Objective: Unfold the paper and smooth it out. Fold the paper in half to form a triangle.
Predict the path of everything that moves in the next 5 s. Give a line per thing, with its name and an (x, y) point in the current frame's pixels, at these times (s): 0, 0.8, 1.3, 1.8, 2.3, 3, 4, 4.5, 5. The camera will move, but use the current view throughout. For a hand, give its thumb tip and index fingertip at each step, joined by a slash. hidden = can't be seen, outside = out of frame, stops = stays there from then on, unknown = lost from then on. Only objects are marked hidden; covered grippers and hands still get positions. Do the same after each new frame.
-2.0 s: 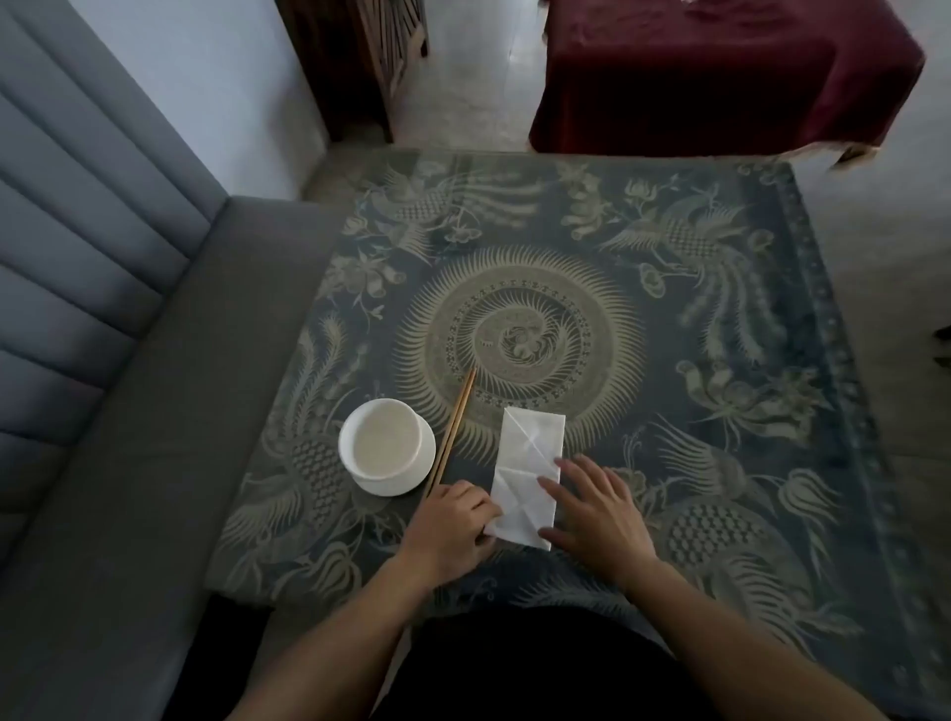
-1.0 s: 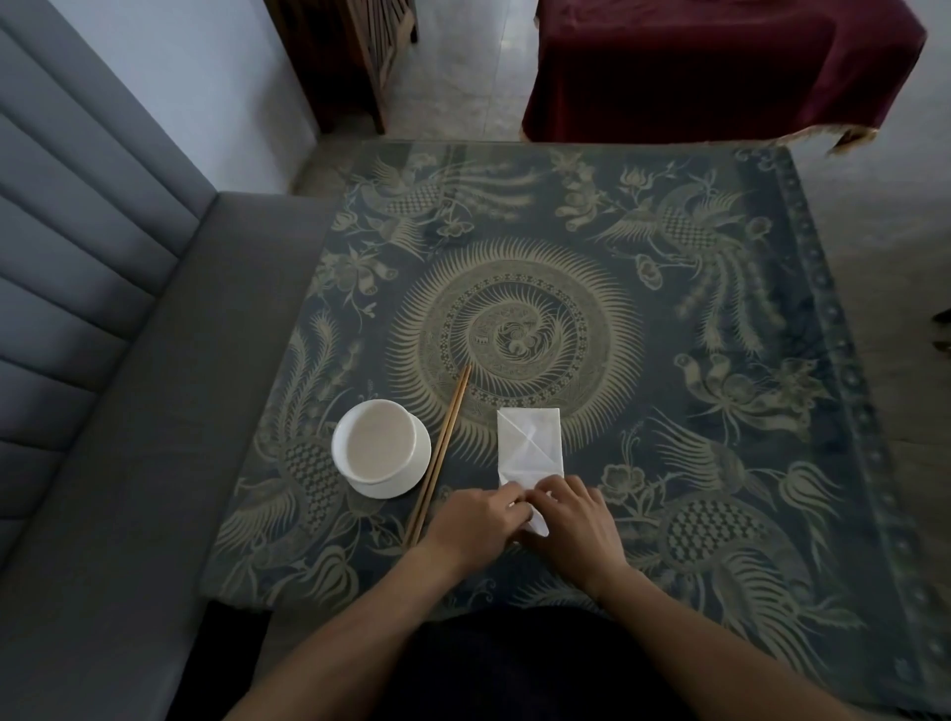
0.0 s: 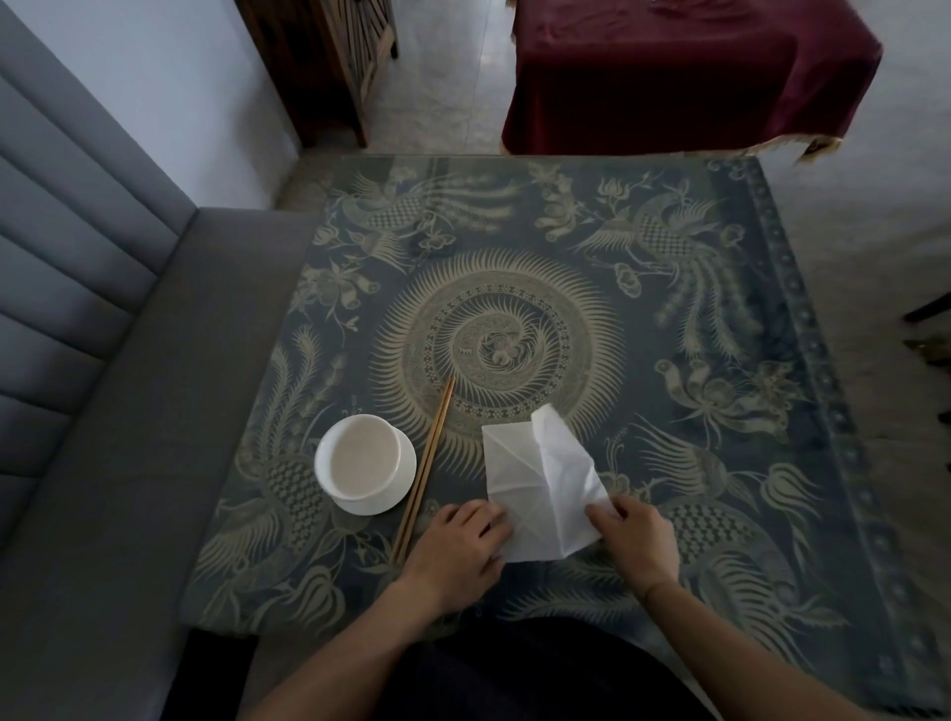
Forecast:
left hand: (500, 557)/(507, 526) (515, 528)/(515, 493) (544, 494)/(534, 449) (504, 490)/(488, 450) (546, 463)/(530, 423) (533, 520)/(516, 471) (493, 514)/(490, 472) (593, 429)/(602, 413) (595, 423)/(600, 420)
right hand: (594, 507)/(604, 529) (585, 506)/(607, 484) (550, 485)/(555, 441) (579, 487)/(604, 444) (553, 463)/(563, 421) (559, 522)/(571, 471) (610, 536)/(622, 493) (544, 567)/(529, 517) (547, 575)/(528, 521)

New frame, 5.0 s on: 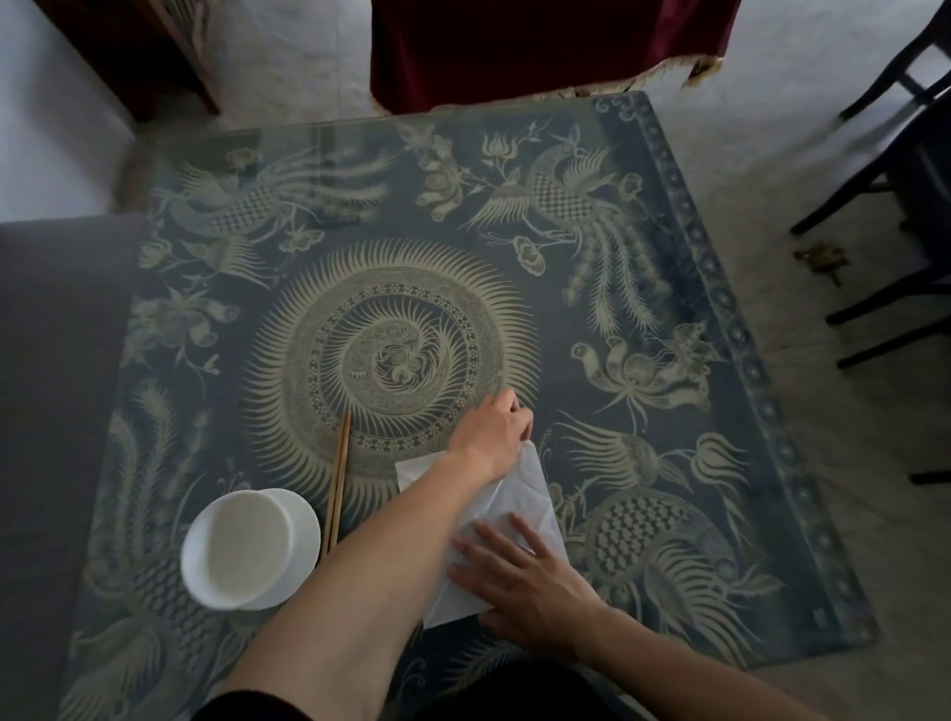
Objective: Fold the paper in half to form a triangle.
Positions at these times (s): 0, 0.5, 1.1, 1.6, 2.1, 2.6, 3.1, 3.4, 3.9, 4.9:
white paper napkin: (490, 514) (489, 516) (480, 523) (478, 544) (482, 554) (475, 548) (472, 546) stops
left hand: (517, 434)/(522, 428) (516, 444)/(527, 433) (498, 464)/(502, 461) (466, 538)/(472, 533) (447, 605)/(456, 600) (446, 609)/(449, 607) (451, 607)/(455, 601) (441, 612)/(448, 605) (440, 626)/(447, 615) (414, 534)/(397, 484)
right hand: (490, 618)/(462, 560) (487, 617)/(458, 559) (479, 617)/(462, 559) (484, 611)/(478, 553) (500, 645)/(511, 616) (506, 622)/(504, 581) (528, 618)/(507, 580) (541, 599)/(529, 544) (527, 604)/(534, 534) (516, 592)/(518, 524)

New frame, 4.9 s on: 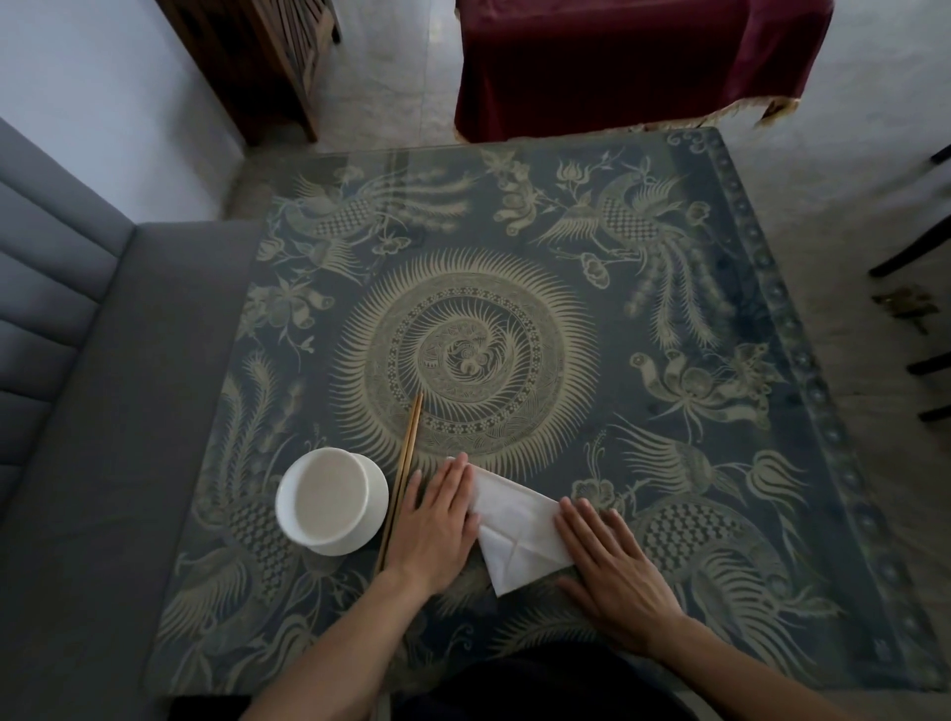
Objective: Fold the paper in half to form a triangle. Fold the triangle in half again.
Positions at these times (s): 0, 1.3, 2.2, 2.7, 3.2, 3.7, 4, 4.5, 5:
white paper napkin: (517, 529) (524, 534) (532, 512) (531, 498) (529, 510) stops
left hand: (472, 508)/(459, 463) (475, 469)/(476, 465) (460, 472)/(457, 470) (533, 537)/(531, 479) (484, 526)/(461, 472) (522, 558)/(513, 505) (487, 578)/(474, 524) (476, 504)/(462, 464) (466, 491)/(461, 485)
right hand: (563, 575)/(568, 513) (597, 520)/(605, 518) (607, 466)/(597, 461) (543, 539)/(542, 481) (585, 512)/(604, 466) (535, 561)/(541, 503) (575, 566)/(581, 515) (564, 555)/(561, 504) (566, 557)/(561, 508)

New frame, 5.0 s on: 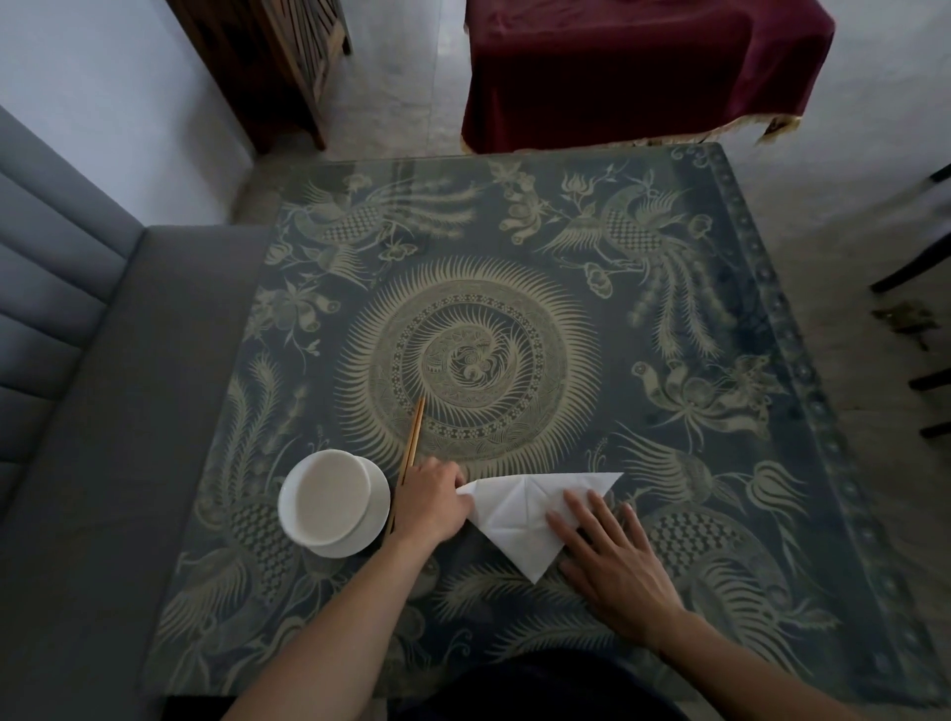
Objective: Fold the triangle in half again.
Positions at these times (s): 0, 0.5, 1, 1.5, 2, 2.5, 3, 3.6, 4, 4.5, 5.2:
white paper napkin: (532, 516) (532, 520) (556, 525) (561, 523) (557, 510) (547, 510) (554, 515) (552, 515) (550, 518) (548, 514) (558, 513)
left hand: (467, 495)/(462, 489) (496, 503)/(492, 496) (578, 481)/(578, 482) (588, 464)/(588, 476) (537, 562)/(541, 529) (532, 579)/(531, 513) (520, 586)/(526, 524) (534, 549)/(528, 489) (510, 661)/(518, 593) (536, 539)/(525, 480) (534, 547)/(530, 486)
right hand: (566, 563)/(561, 514) (544, 571)/(546, 523) (584, 560)/(587, 517) (590, 559)/(596, 510) (590, 556)/(612, 499) (546, 563)/(547, 502) (594, 522)/(603, 475) (554, 543)/(559, 482) (551, 550)/(560, 483) (531, 539)/(560, 467) (569, 519)/(590, 466)

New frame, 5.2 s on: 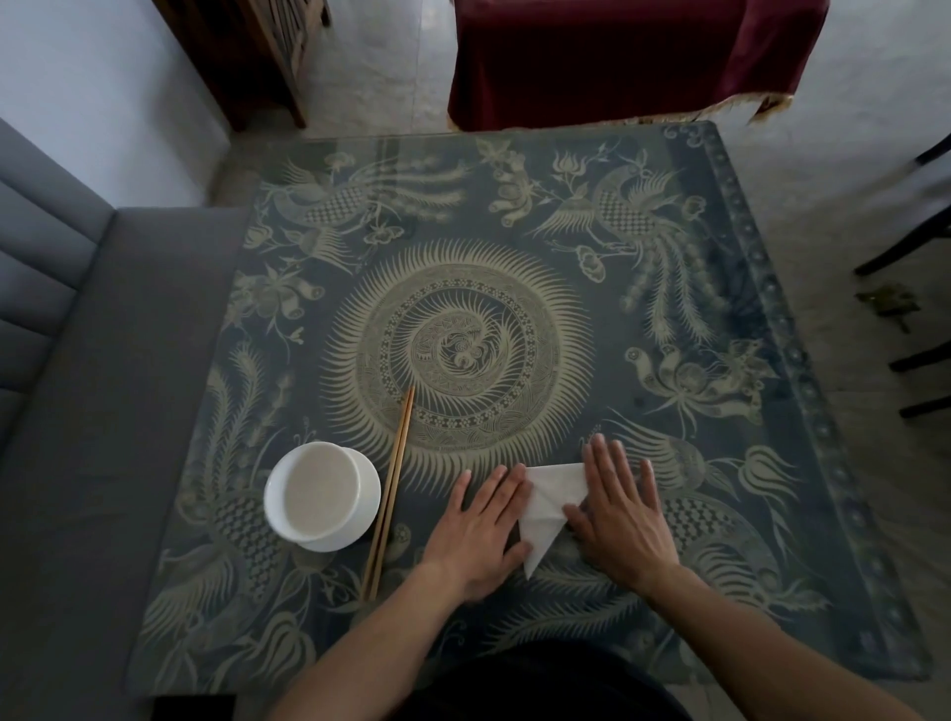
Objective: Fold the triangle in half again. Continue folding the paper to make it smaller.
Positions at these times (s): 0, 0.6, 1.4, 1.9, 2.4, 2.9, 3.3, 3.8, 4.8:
white paper napkin: (551, 502) (541, 506) (553, 510) (548, 510) (539, 518) (532, 526) stops
left hand: (528, 537)/(523, 475) (495, 619)/(521, 560) (537, 481)/(531, 456) (522, 479)/(523, 466) (493, 544)/(515, 515) (490, 546)/(512, 516) (487, 542)/(506, 519) (495, 518)/(503, 496) (507, 525)/(500, 473)
right hand: (563, 508)/(583, 454) (543, 533)/(557, 466) (563, 503)/(583, 457) (573, 490)/(574, 463) (561, 506)/(559, 496) (556, 559)/(541, 533) (544, 580)/(539, 552) (554, 545)/(548, 508) (542, 560)/(544, 500)

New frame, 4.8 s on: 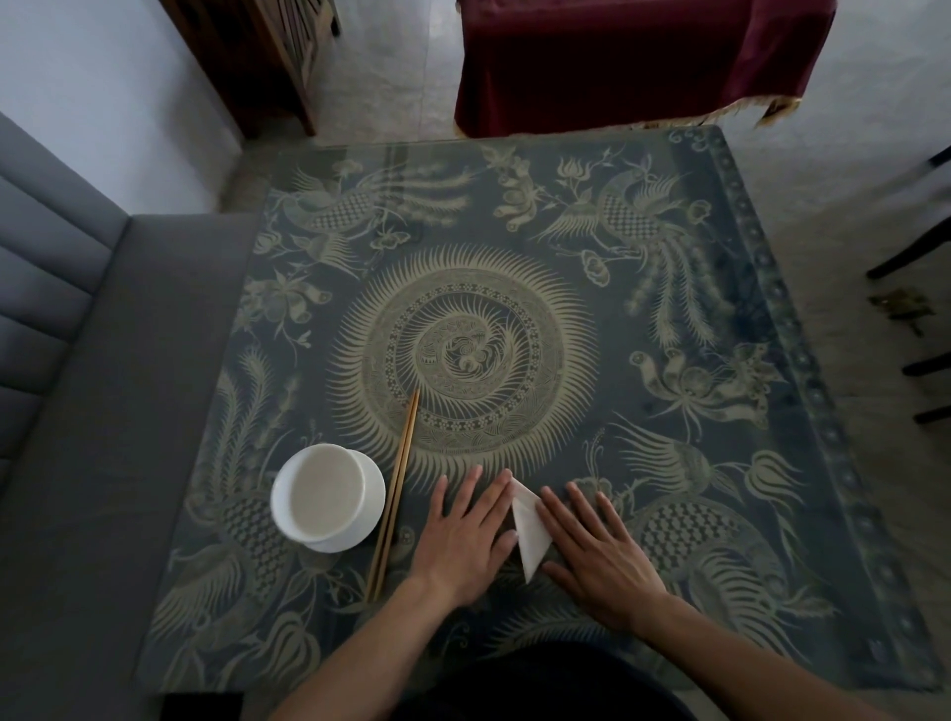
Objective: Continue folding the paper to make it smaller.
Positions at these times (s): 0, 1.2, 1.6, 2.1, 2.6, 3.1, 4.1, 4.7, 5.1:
left hand: (512, 527)/(504, 476) (520, 528)/(517, 472) (536, 562)/(534, 499) (506, 624)/(519, 569) (499, 641)/(510, 579) (505, 577)/(514, 515) (519, 500)/(512, 481) (528, 504)/(529, 503) (532, 537)/(532, 525)
right hand: (546, 563)/(549, 503) (578, 563)/(580, 510) (551, 565)/(551, 505) (549, 566)/(547, 501) (550, 566)/(545, 500) (550, 567)/(547, 500) (555, 579)/(544, 512) (562, 578)/(547, 530) (563, 588)/(548, 539)

